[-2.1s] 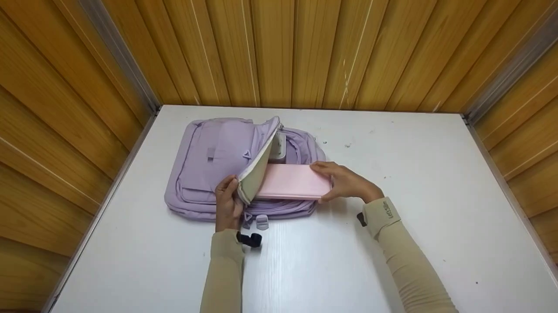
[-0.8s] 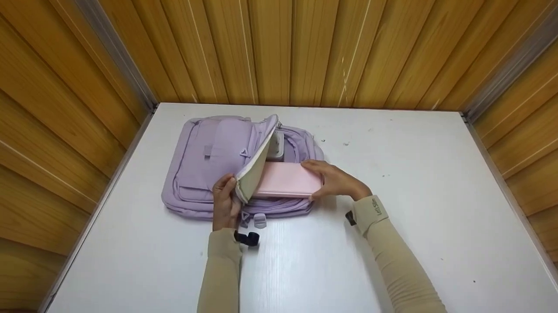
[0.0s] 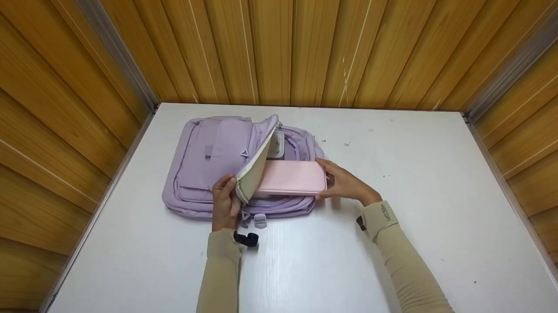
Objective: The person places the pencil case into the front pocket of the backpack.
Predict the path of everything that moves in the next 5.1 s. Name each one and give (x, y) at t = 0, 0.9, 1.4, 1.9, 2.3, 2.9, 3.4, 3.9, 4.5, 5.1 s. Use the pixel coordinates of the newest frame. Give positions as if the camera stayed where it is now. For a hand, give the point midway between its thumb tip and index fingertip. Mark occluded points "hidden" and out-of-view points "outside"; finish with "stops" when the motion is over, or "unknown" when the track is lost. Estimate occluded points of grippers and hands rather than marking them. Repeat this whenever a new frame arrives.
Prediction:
right hand: (321, 181) (316, 181) (313, 182) (310, 181) (310, 181) (314, 181) (313, 180) (312, 180) (311, 179) (308, 178)

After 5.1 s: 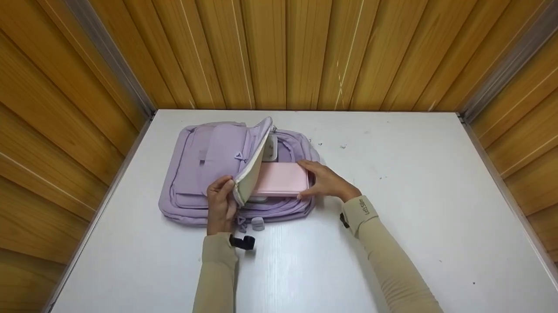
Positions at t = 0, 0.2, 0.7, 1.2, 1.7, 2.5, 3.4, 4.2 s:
right hand: (303, 181) (304, 182) (301, 183) (295, 184) (298, 184) (297, 185) (292, 188) (287, 187)

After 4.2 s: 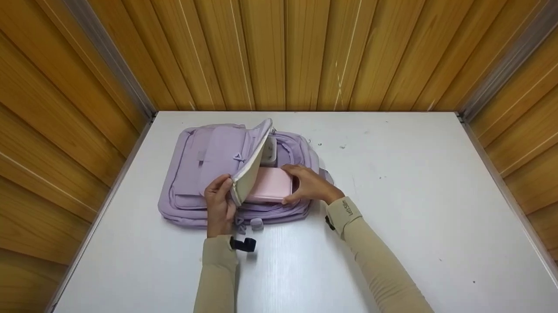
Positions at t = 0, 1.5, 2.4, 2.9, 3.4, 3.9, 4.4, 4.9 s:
pink pencil case: (270, 184) (266, 185) (262, 183) (259, 182) (259, 184) (264, 193) stops
left hand: (235, 179) (233, 180) (231, 178) (231, 177) (234, 177) (240, 179) (258, 184) (264, 165)
right hand: (286, 187) (284, 186) (276, 184) (272, 184) (273, 184) (290, 178) (319, 166) (343, 158)

